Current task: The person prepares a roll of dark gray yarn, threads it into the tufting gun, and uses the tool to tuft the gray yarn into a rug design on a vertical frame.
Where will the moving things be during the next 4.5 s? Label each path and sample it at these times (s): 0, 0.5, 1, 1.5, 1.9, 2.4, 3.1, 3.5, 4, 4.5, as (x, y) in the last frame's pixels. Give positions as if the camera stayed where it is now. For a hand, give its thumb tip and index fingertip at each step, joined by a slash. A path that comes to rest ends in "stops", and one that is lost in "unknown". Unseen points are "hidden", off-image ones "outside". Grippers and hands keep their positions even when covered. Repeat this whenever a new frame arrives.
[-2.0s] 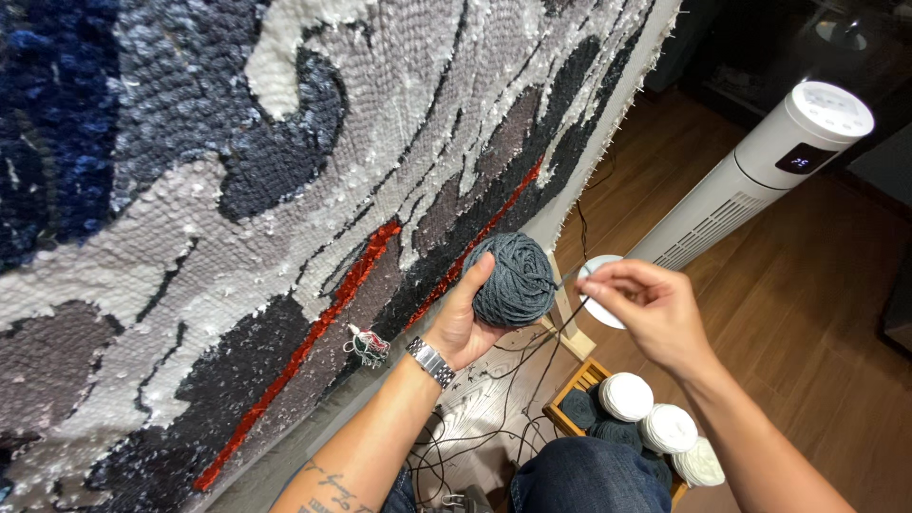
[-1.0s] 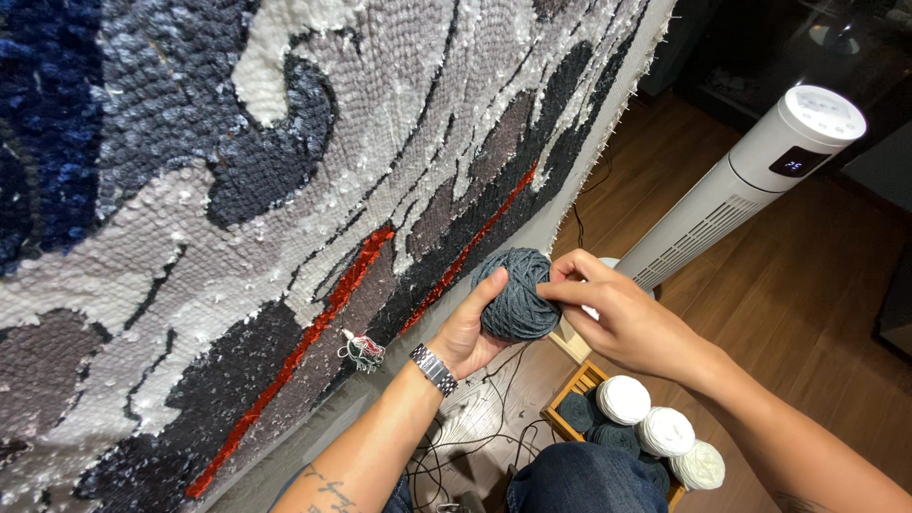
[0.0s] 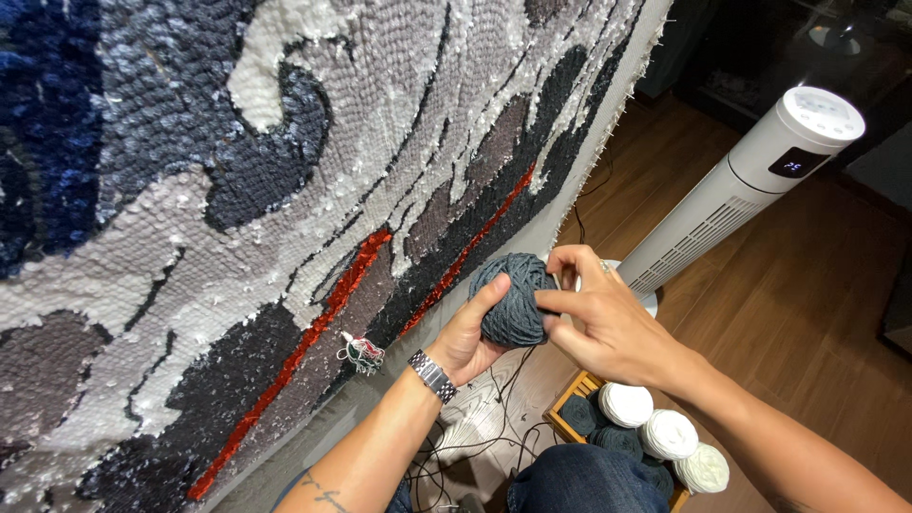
left hand: (506, 278)/(533, 280) (479, 257)/(524, 266) (472, 260)/(518, 268) (491, 275)/(523, 274) (497, 280)/(547, 291) (483, 268)/(541, 286) (484, 273)/(540, 293) (474, 265)/(539, 281) (483, 271)/(543, 289) (484, 275)/(537, 290)
right hand: (547, 320)/(528, 316) (530, 393)/(516, 329) (564, 340)/(552, 336) (640, 237)/(638, 213) (574, 230)/(565, 216) (551, 319)/(536, 311) (553, 309)/(536, 300) (541, 356)/(532, 282) (563, 292)/(552, 281) (550, 333)/(529, 305)

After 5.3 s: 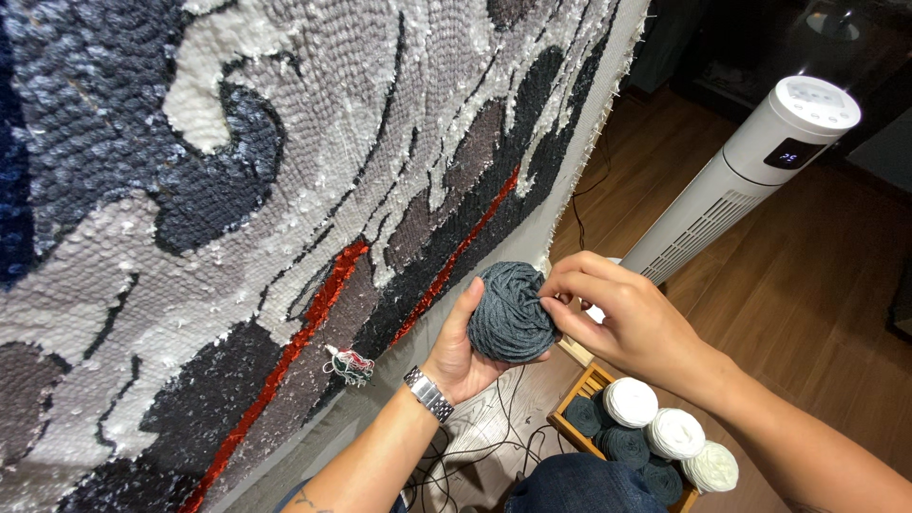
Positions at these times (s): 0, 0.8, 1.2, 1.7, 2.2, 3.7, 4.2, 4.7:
dark gray yarn ball: (512, 312) (509, 316) (507, 312) (515, 317) (511, 317) (605, 332) hidden hidden
left hand: (475, 276)/(533, 288) (475, 277)/(533, 292) (468, 271)/(528, 286) (482, 279)/(534, 294) (485, 285)/(527, 304) (494, 280)/(515, 269) (515, 301)/(520, 296) (514, 317)/(521, 298)
right hand: (549, 304)/(539, 298) (547, 336)/(518, 313) (553, 319)/(537, 298) (538, 308)/(529, 305) (528, 355)/(529, 339) (604, 336)/(613, 293) unknown

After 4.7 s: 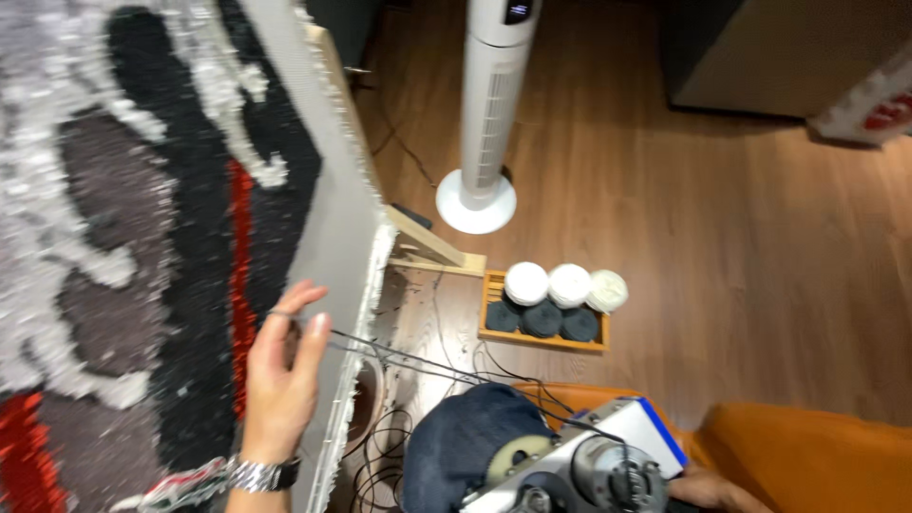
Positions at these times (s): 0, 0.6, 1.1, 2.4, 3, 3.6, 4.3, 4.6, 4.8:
left hand: (323, 321)/(324, 293) (348, 308)/(386, 330) (198, 336)/(264, 345) (361, 321)/(367, 307) (375, 288)/(432, 262) (338, 295)/(360, 300) (290, 308)/(306, 305) (291, 315)/(302, 315) (260, 350)/(273, 342)

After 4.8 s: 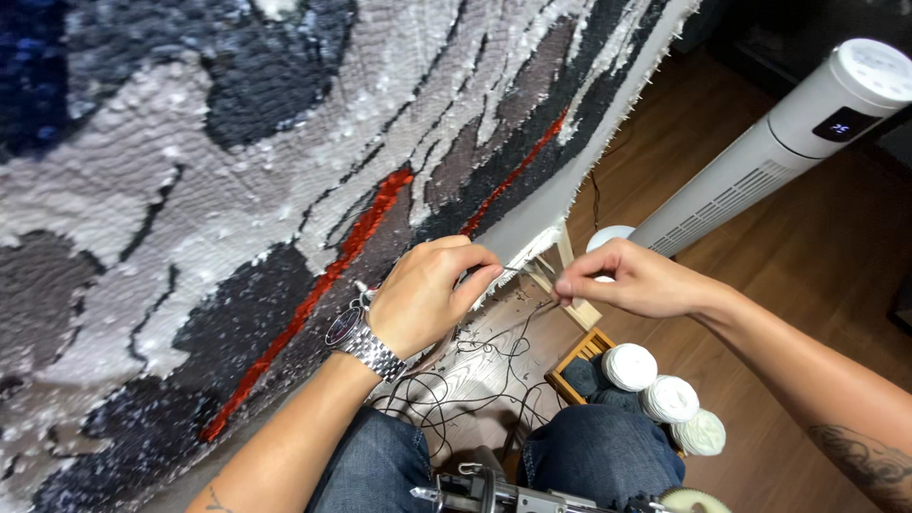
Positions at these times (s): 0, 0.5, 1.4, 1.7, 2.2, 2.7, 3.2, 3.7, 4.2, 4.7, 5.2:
needle threader with yarn tassel: (363, 296) (363, 296) (363, 296) (363, 296) (363, 296) (363, 296) (363, 296) (367, 330) (371, 363) (375, 394) (369, 393)
left hand: (493, 269)/(498, 271) (507, 283)/(514, 273) (517, 431)/(521, 423) outside/(520, 465) outside/(512, 463) outside/(494, 488) (458, 440)/(463, 424) (396, 194)/(390, 198) (391, 411)/(407, 396) (415, 447)/(418, 445) (405, 446)/(418, 438)
right hand: (559, 290)/(551, 306) (524, 285)/(503, 269) (550, 435)/(541, 442) (556, 493)/(560, 503) (551, 506)/outside (530, 512)/(533, 508) (477, 468)/(497, 480) (496, 263)/(483, 282) (494, 307)/(486, 314) (490, 338)/(482, 347) (480, 361)/(469, 366)

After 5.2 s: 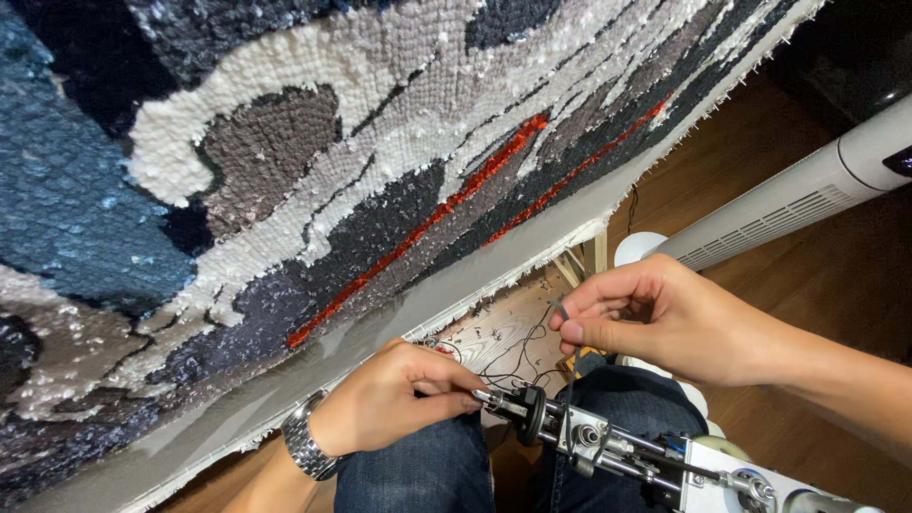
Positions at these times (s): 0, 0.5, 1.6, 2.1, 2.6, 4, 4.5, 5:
needle threader with yarn tassel: (439, 349) hidden (450, 380) (448, 382) (451, 383) hidden (454, 387) (437, 368)
left hand: (475, 404)/(487, 399) (471, 396)/(479, 385) (472, 391)/(480, 391) (462, 382)/(471, 384) (468, 382)/(475, 387) (488, 397)/(476, 386) (473, 404)/(462, 403) (453, 480)/(439, 481)
right hand: (568, 333)/(551, 337) (519, 398)/(515, 396) (502, 397)/(512, 397) (509, 367)/(502, 357) (523, 376)/(532, 391) (496, 391)/(493, 400) (495, 390)/(486, 398) (485, 414)/(488, 418)

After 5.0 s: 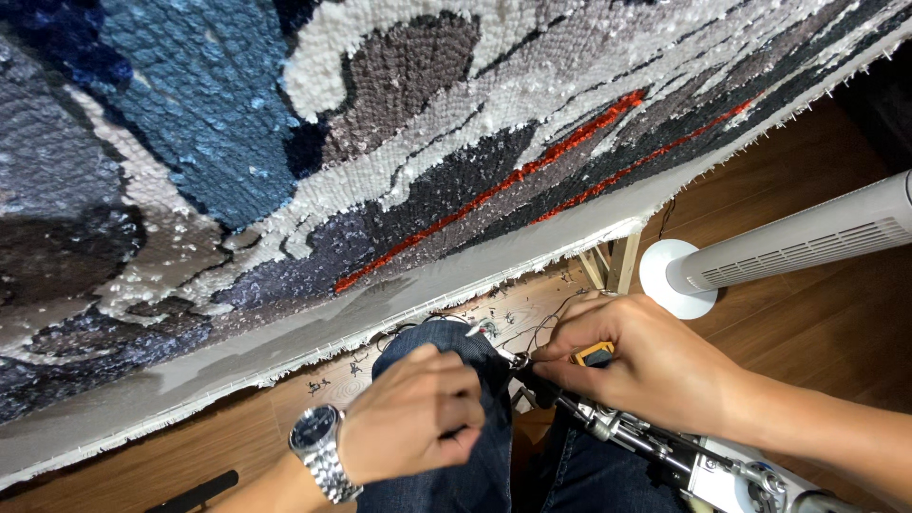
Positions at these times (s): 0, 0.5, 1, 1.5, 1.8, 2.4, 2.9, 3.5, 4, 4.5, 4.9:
tufting gun: (695, 467) (695, 467) (695, 467) (695, 467) (695, 467) (695, 467) (695, 467) (692, 456) (701, 456) (718, 431) (863, 319)
needle threader with yarn tassel: (479, 329) (461, 323) (446, 318) (433, 314) (450, 310) (494, 301) (514, 237) (524, 206) (513, 226) stops
left hand: (484, 435)/(469, 434) (496, 371)/(504, 347) (459, 318)/(458, 313) (428, 311)/(431, 303) (395, 314)/(392, 325) (513, 283)/(530, 274) (491, 340)/(530, 298) (504, 377)/(556, 379) (515, 387)/(570, 389) (604, 382)/(605, 393) (761, 253)/(755, 261)
right hand: (534, 375)/(534, 380) (528, 372)/(534, 378) (532, 366)/(537, 377) (536, 385)/(547, 384) (568, 401)/(571, 397) (545, 285)/(535, 260) (644, 167)/(642, 172) (637, 112)/(648, 129) (631, 183)/(613, 166) (687, 367)/(682, 391) (841, 376)/(741, 358)

